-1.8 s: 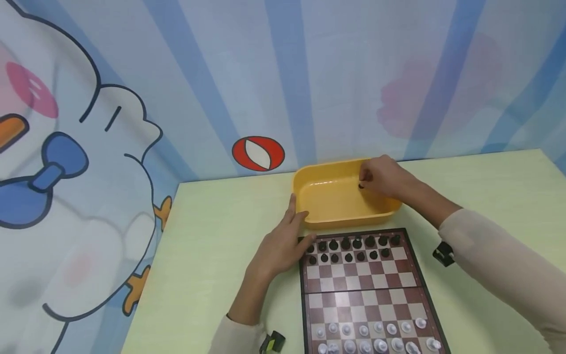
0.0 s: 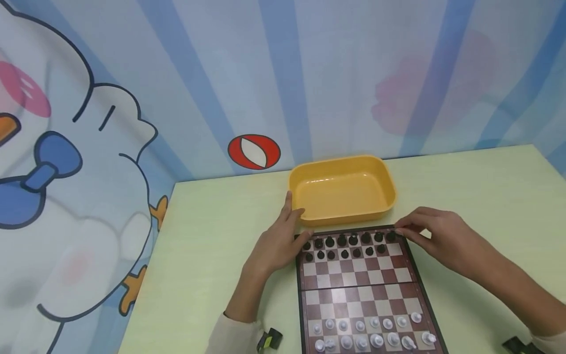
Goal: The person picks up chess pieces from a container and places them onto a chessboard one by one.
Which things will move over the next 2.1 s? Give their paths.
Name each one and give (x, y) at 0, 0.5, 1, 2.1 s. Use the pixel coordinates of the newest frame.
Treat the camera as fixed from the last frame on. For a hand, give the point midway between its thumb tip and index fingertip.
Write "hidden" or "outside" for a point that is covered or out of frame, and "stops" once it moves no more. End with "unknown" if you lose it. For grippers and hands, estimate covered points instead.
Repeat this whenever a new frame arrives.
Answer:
black chess pawn: (398, 232) (394, 246) stops
right hand: (387, 229) (384, 243) stops

